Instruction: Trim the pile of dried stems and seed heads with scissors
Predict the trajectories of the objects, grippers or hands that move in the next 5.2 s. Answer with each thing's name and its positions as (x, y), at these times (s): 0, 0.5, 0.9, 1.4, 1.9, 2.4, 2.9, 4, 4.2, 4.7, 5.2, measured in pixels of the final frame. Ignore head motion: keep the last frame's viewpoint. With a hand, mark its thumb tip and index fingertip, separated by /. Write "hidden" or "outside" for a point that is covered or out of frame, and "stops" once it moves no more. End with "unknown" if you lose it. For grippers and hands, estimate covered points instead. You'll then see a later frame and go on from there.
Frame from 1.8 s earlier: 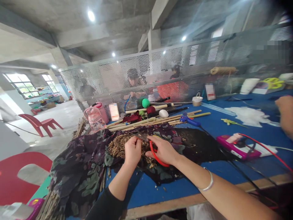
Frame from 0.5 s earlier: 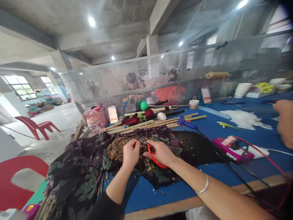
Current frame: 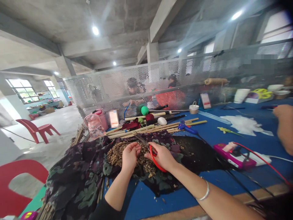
red and yellow handled scissors: (151, 152) (152, 149) (157, 145) (157, 145) (151, 152) (151, 157) (150, 156) (149, 157) (149, 157) (163, 133) (168, 134)
left hand: (137, 146)/(137, 143) (146, 148)/(142, 141) (148, 150)/(150, 149) (147, 152)/(151, 150) (137, 142)/(139, 144) (140, 146)/(142, 151) (140, 145)/(142, 145) (138, 148)/(141, 153) (138, 148)/(141, 154) (138, 143)/(139, 146) (161, 142)/(164, 130)
right hand: (147, 154)/(147, 144) (147, 153)/(146, 142) (148, 149)/(149, 139) (149, 149)/(150, 139) (145, 158)/(145, 144) (144, 162)/(144, 146) (144, 158)/(145, 149) (144, 159)/(145, 149) (145, 158)/(145, 151) (161, 136)/(163, 133) (166, 136)/(163, 129)

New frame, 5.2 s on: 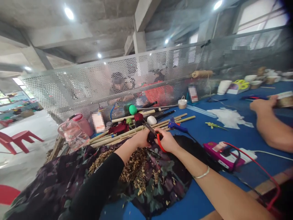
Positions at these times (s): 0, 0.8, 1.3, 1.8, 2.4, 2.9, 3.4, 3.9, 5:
red and yellow handled scissors: (157, 136) (163, 132) (157, 138) (155, 141) (155, 141) (153, 144) (142, 151) (145, 152) (145, 166)
small dried seed head sprig: hidden hidden hidden hidden hidden (132, 144) (133, 154) (131, 156) (124, 157)
left hand: (150, 146)/(154, 132) (144, 136)/(146, 134) (142, 147)/(144, 147) (136, 148)/(135, 151) (142, 151)/(143, 149) (134, 143)/(132, 143) (133, 155)/(134, 151) (131, 159)/(130, 153) (125, 157)/(124, 154)
right hand: (156, 139)/(152, 131) (161, 134)/(161, 128) (156, 140)/(154, 134) (155, 143)/(152, 137) (154, 143)/(152, 137) (147, 147)/(148, 140) (136, 156)/(136, 145) (139, 156)/(139, 145) (140, 177)/(140, 156)

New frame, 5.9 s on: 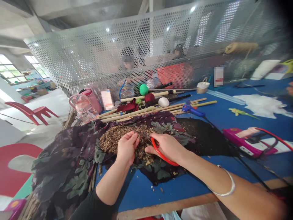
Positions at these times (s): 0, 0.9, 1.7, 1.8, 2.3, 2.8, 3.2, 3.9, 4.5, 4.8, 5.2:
left hand: (137, 133)/(136, 133) (144, 135)/(141, 136) (140, 132)/(138, 131) (140, 133)/(138, 132) (141, 133)/(139, 134) (139, 132)/(137, 133) (138, 132)/(137, 132) (140, 133)/(139, 134) (133, 134)/(132, 129) stops
right hand: (146, 148)/(150, 140) (145, 149)/(151, 140) (147, 145)/(149, 134) (147, 148)/(148, 134) (144, 149)/(147, 136) (144, 146)/(148, 139) (145, 146)/(148, 132) (144, 148)/(147, 136) (146, 141)/(148, 133) stops

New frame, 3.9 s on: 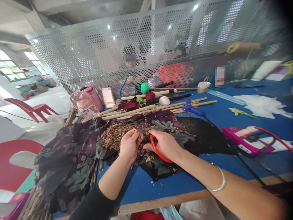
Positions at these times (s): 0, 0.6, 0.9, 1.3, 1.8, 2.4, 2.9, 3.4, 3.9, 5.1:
red and yellow handled scissors: (152, 141) (155, 136) (154, 136) (153, 136) (154, 135) (153, 135) (153, 136) (153, 134) (153, 135) (151, 140)
left hand: (142, 130)/(140, 131) (134, 131)/(133, 126) (133, 129)/(132, 124) (134, 129)/(133, 125) (137, 128)/(135, 125) (136, 129)/(136, 126) (133, 129)/(134, 127) (135, 131)/(135, 127) (135, 125)/(137, 128) (138, 130)/(130, 121)
right hand: (145, 145)/(148, 134) (147, 138)/(149, 130) (146, 139)/(149, 130) (146, 140)/(148, 131) (148, 137)/(149, 128) (146, 137)/(148, 128) (146, 137)/(148, 128) (147, 136)/(149, 127) (147, 137)/(149, 128) (143, 148)/(145, 132)

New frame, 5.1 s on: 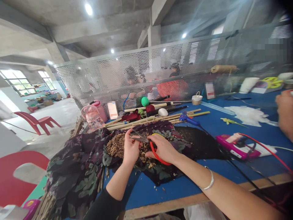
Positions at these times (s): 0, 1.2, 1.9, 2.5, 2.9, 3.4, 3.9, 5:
red and yellow handled scissors: (152, 147) (163, 135) (168, 130) (157, 140) (154, 145) stops
left hand: (141, 138)/(133, 130) (142, 142)/(143, 138) (157, 139)/(156, 136) (140, 135)/(140, 133) (141, 136)/(140, 135) (145, 137)/(143, 138) (146, 138)/(144, 139) (147, 139)/(145, 139)
right hand: (146, 154)/(147, 140) (155, 135)/(158, 138) (161, 127)/(164, 134) (151, 144)/(153, 134) (147, 152)/(149, 138) (147, 152)/(149, 138) (147, 151)/(150, 138) (147, 155)/(149, 138)

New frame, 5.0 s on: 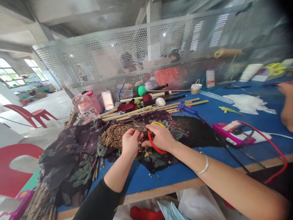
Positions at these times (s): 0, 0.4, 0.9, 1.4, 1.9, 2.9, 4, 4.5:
red and yellow handled scissors: (150, 136) (150, 136) (161, 125) (162, 125) (160, 126) (151, 134) stops
small dried seed head sprig: hidden hidden hidden hidden hidden (139, 127) (136, 124) (134, 123)
left hand: (142, 129)/(141, 129) (141, 128)/(140, 131) (137, 130)/(135, 125) (146, 154)/(143, 145) (142, 127)/(141, 131) (139, 125)/(137, 127) (138, 125)/(135, 124) (137, 125)/(134, 125)
right hand: (142, 144)/(145, 128) (143, 143)/(145, 129) (152, 126)/(154, 123) (152, 124)/(154, 123) (151, 126)/(153, 121) (145, 141)/(145, 127) (145, 140)/(147, 128) (144, 140)/(151, 136)

